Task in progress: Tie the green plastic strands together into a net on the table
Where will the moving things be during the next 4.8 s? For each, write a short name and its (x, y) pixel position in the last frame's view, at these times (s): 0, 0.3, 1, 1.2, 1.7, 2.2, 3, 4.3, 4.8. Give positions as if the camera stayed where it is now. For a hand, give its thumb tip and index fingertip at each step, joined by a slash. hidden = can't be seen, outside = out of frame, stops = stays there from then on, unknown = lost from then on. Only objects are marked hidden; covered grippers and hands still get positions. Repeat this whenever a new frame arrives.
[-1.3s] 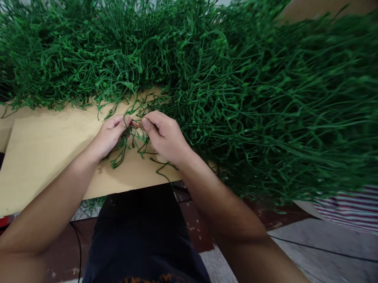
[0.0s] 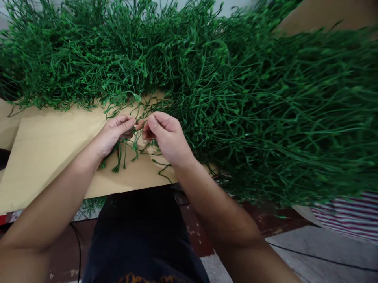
small bunch of green plastic strands: (122, 144) (120, 144) (110, 142) (108, 141) (115, 143) (112, 144) (111, 142) (100, 139) (106, 141)
right hand: (146, 114)/(146, 132) (143, 117)/(138, 131) (113, 186)/(114, 196) (116, 167)/(119, 180) (127, 122)/(135, 132) (122, 128)/(123, 139) (149, 115)/(156, 133) (173, 136)/(174, 143) (172, 125)/(162, 116)

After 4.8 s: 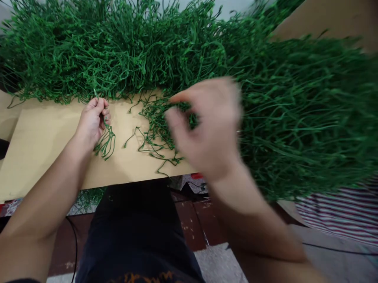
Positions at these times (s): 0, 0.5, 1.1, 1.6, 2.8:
small bunch of green plastic strands: (106, 134) (105, 135) (113, 134) (115, 132) (118, 127)
right hand: (170, 117)/(161, 109) (109, 136)/(116, 140) (113, 135)/(118, 142) (119, 136)/(127, 145) (113, 139)/(120, 124)

